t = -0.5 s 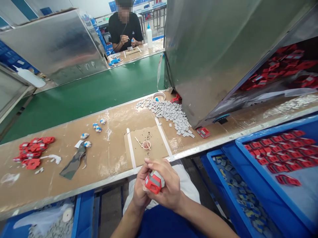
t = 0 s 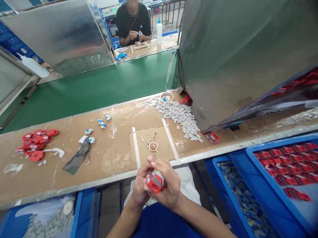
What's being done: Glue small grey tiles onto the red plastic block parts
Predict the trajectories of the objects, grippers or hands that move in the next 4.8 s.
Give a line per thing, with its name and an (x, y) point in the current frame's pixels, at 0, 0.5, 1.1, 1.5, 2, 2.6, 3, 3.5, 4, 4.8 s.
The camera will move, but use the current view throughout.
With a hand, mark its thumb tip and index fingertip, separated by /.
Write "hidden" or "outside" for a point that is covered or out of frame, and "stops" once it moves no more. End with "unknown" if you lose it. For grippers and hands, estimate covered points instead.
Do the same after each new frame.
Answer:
assembled red toy block with grey head: (156, 181) (149, 167) (162, 132) (129, 73) (127, 79) stops
red plastic block body: (212, 138) (212, 138) (212, 138) (212, 138) (216, 140) (147, 165) (143, 161) (146, 161) stops
thin wooden glue stick: (154, 147) (154, 147) (154, 147) (154, 147) (154, 147) (154, 147) (154, 145) (156, 144) (154, 156) (152, 158)
left hand: (148, 179)/(157, 166) (148, 173)/(157, 160) (151, 142)/(151, 135) (128, 84)/(127, 81) (128, 92)/(126, 92) (151, 171)/(150, 157) (148, 165)/(147, 155) (149, 164)/(149, 155) stops
right hand: (144, 184)/(150, 163) (148, 180)/(150, 156) (175, 169)/(180, 136) unknown

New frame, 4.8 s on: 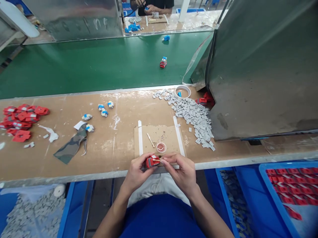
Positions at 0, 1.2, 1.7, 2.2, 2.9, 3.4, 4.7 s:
red plastic block body: (153, 161) (152, 164) (128, 164) (125, 163) (148, 168) (152, 164) (153, 167)
thin wooden glue stick: (158, 160) (166, 147) stops
grey, blue and yellow head piece: (104, 113) (104, 113) (104, 113) (112, 123) (174, 170) (160, 164) (155, 159)
left hand: (156, 167)/(155, 155) (155, 173)/(154, 158) (129, 171)/(131, 156) (119, 172)/(127, 156) (145, 176)/(151, 160) (154, 174)/(156, 157) (152, 173)/(154, 155)
right hand: (163, 159)/(164, 166) (169, 148)/(169, 144) (103, 124)/(100, 117) (111, 126)/(107, 123) (171, 171)/(165, 158) (157, 170)/(159, 163) (157, 168)/(155, 155)

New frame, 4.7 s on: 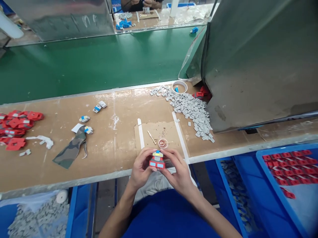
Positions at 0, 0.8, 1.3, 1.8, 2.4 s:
red plastic block body: (157, 163) (148, 165) (147, 165) (135, 160) (131, 157)
grey, blue and yellow head piece: (158, 155) (152, 158) (150, 158) (139, 154) (133, 150)
left hand: (156, 169)/(156, 151) (142, 165)/(150, 152) (143, 165)/(148, 151) (128, 161)/(138, 154) (124, 159)/(134, 150)
right hand: (161, 164)/(158, 151) (140, 169)/(148, 147) (139, 167)/(144, 148) (128, 163)/(133, 144) (123, 162)/(128, 143)

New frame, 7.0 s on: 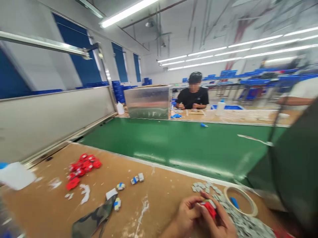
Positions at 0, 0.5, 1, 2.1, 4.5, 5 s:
red plastic block body: (209, 210) (207, 211) (207, 215) (199, 222) hidden hidden
grey, blue and yellow head piece: (211, 203) (210, 204) (212, 210) (204, 213) hidden hidden
left hand: (204, 209)/(207, 202) (204, 205)/(210, 201) (204, 207)/(208, 201) (196, 220)/(200, 200) unknown

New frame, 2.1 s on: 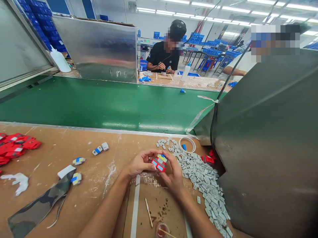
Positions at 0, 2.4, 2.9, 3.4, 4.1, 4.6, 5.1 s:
red plastic block body: (158, 165) hidden hidden (151, 98) (151, 98) hidden hidden
grey, blue and yellow head piece: (162, 158) hidden hidden (151, 95) (151, 95) hidden hidden

